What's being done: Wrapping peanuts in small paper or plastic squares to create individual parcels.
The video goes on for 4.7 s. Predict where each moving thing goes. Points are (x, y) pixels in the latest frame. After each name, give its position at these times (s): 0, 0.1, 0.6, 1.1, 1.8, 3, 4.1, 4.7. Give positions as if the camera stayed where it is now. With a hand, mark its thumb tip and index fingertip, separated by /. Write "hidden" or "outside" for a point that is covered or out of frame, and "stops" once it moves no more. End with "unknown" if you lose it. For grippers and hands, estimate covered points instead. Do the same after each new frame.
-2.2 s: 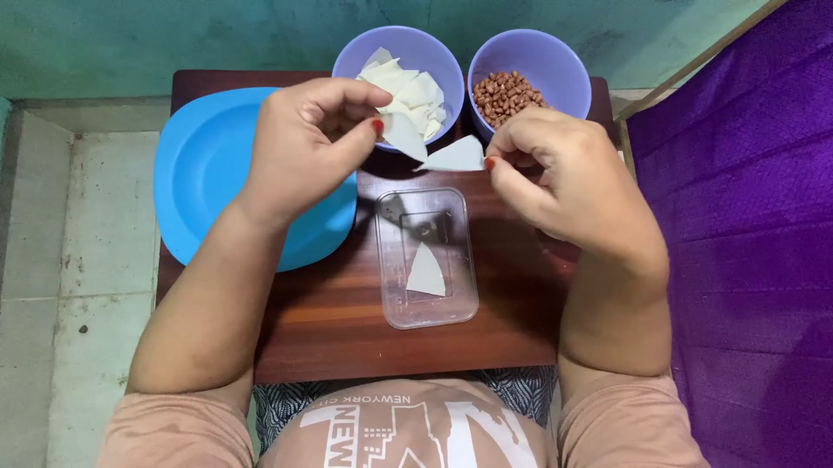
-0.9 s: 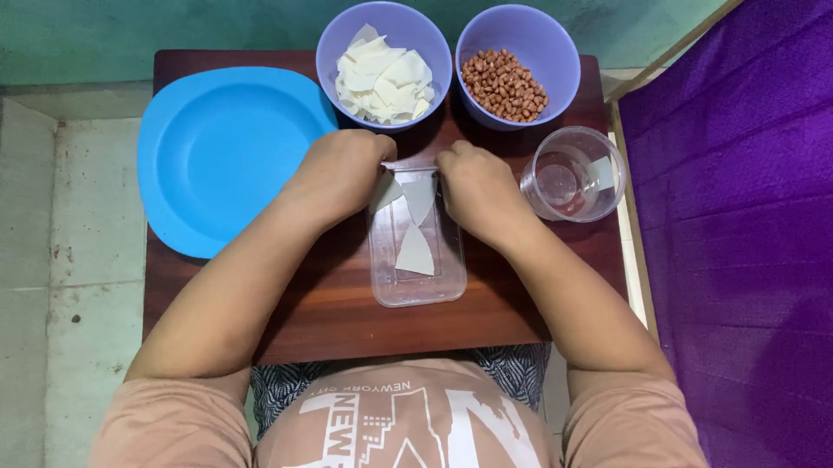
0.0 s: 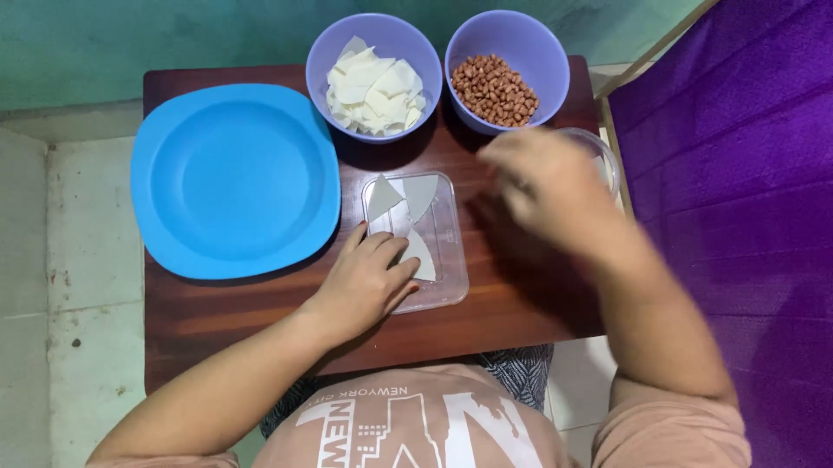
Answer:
reddish-brown peanut: hidden hidden hidden (511, 77) (418, 242) hidden hidden hidden
left hand: (419, 278)/(417, 260) (416, 284)/(414, 266) (424, 291)/(414, 269) (417, 282)/(416, 273) (403, 249)/(397, 247) (423, 287)/(413, 274) (419, 274)/(413, 268) (414, 267)/(412, 263)
right hand: (508, 181)/(488, 161) (536, 119)/(522, 104) (508, 105)/(501, 95) (521, 85)/(516, 77) (429, 244)/(420, 242) (424, 251)/(418, 253) (422, 266)/(421, 263) (425, 278)/(421, 265)

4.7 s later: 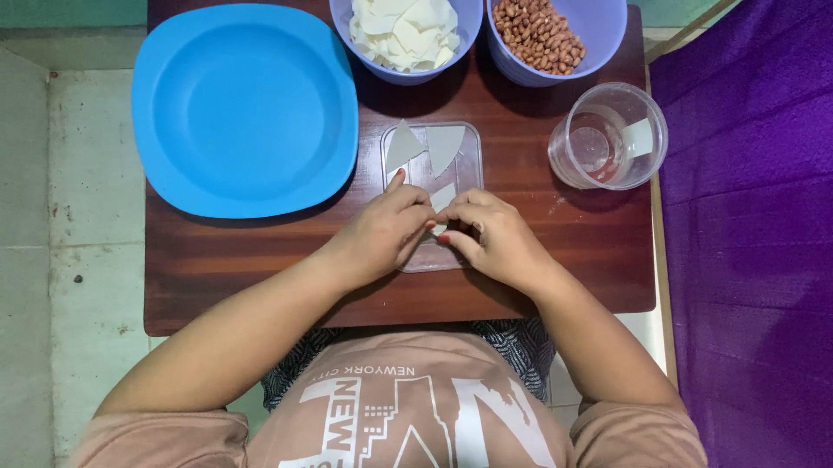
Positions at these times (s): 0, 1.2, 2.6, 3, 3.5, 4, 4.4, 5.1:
left hand: (435, 224)/(432, 219) (433, 233)/(436, 229) (424, 239)/(430, 228) (437, 240)/(433, 224) stops

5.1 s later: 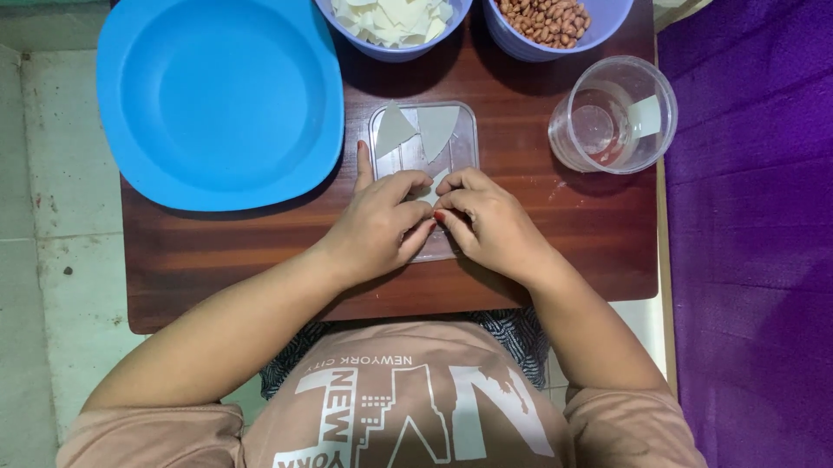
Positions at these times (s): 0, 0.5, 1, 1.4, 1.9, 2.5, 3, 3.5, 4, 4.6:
white triangular wrapper: (433, 194) (432, 195) (434, 199) (434, 199) (435, 199) (438, 202) (436, 215) (434, 208) (429, 209) (432, 199)
right hand: (441, 215)/(439, 211) (444, 215)/(443, 215) (455, 219)/(443, 219) (460, 219)/(442, 219) (458, 217)/(444, 219) (465, 197)/(434, 187) (445, 205)/(434, 198) (437, 196)/(444, 190) (425, 184)/(426, 179) (442, 224)/(437, 215)

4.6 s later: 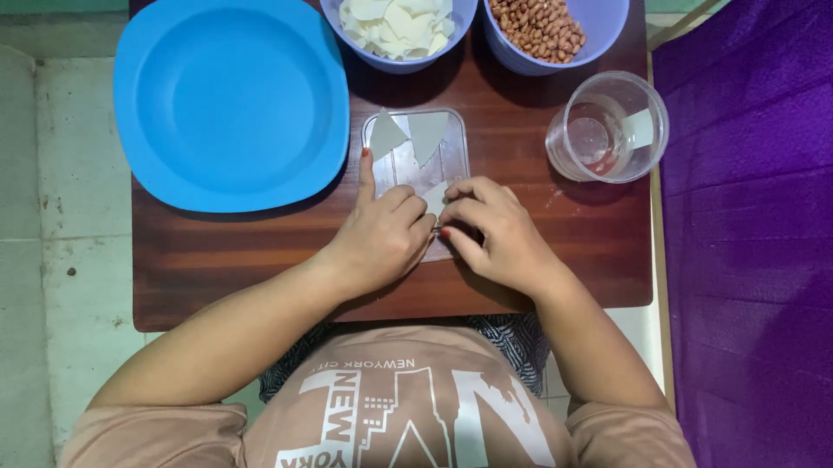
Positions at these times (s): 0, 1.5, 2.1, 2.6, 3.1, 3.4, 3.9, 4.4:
right hand: (446, 230)/(441, 221) (440, 234)/(439, 228) (441, 230)/(436, 223) (472, 210)/(444, 207) (466, 213)/(438, 212) (465, 212)/(432, 209) (441, 226)/(439, 220) (438, 220)/(441, 217)

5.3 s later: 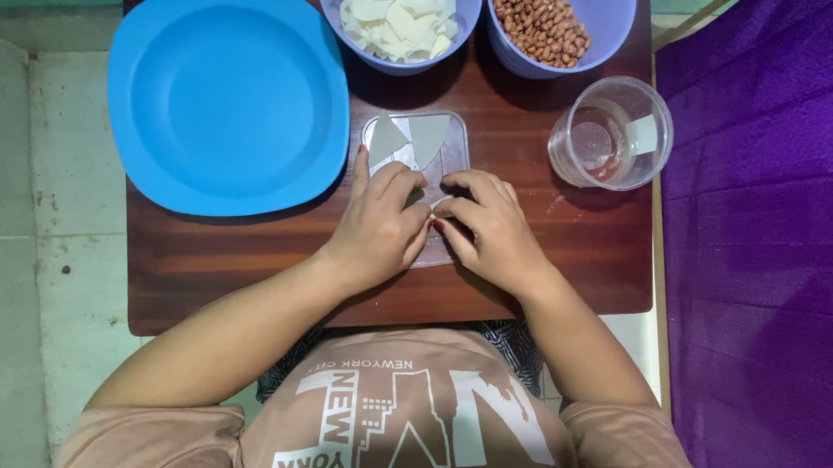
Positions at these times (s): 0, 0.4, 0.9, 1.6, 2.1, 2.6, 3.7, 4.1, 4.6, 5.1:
white triangular wrapper: (436, 208) (434, 214) (433, 212) (422, 211) (277, 144) (289, 165) (291, 164) (294, 160) stops
left hand: (426, 214)/(424, 209) (428, 214)/(426, 207) (427, 210)/(425, 205) (412, 218)/(401, 215) (262, 149)/(255, 146) (275, 176)/(272, 165) (267, 177)/(277, 163) (278, 171)/(279, 158) (278, 176)/(277, 164) (278, 164)/(277, 157)
right hand: (439, 220)/(437, 213) (440, 218)/(437, 207) (436, 219)/(435, 208) (457, 204)/(446, 191) (456, 213)/(450, 198) stops

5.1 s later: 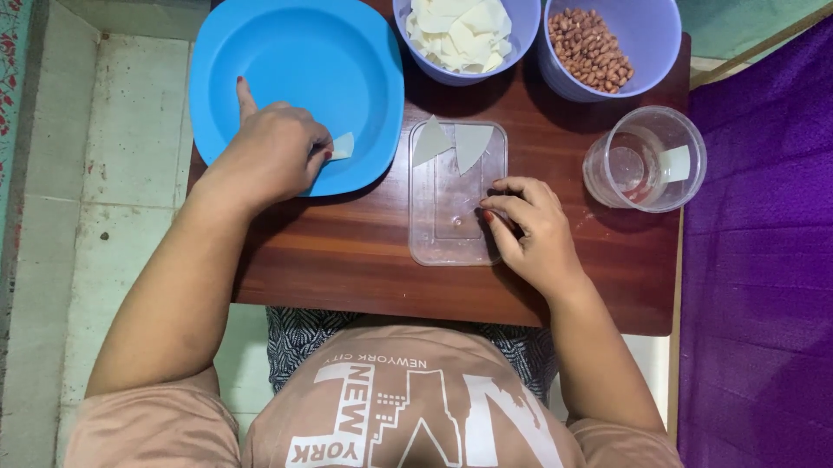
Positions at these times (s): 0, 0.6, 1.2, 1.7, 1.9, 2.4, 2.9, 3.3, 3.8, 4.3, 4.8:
white triangular wrapper: (340, 148) (342, 146) (340, 143) (339, 152) (339, 152) (335, 155) (334, 155) (333, 159) (331, 166) stops
white triangular wrapper: (471, 144) (471, 144) (471, 144) (471, 144) (471, 144) (471, 144) (471, 144) (471, 144) (477, 175) (463, 202) (479, 213)
left hand: (323, 153)/(323, 147) (327, 159)/(325, 152) (328, 152)/(324, 147) (322, 154)/(322, 148) (323, 157)/(322, 149) (317, 162)/(324, 153) (318, 158)/(322, 151) (375, 195)/(365, 181) (445, 266)/(438, 254) (465, 278)/(446, 261) (467, 280)/(444, 262)
right hand: (491, 218)/(486, 205) (490, 219)/(485, 206) (491, 220)/(486, 207) (491, 219)/(486, 206) (490, 219)/(485, 206) (491, 220)/(486, 206) (492, 219)/(487, 204) (496, 219)/(484, 198) (489, 216)/(466, 193) (477, 225)/(455, 205) (508, 211)/(480, 205)

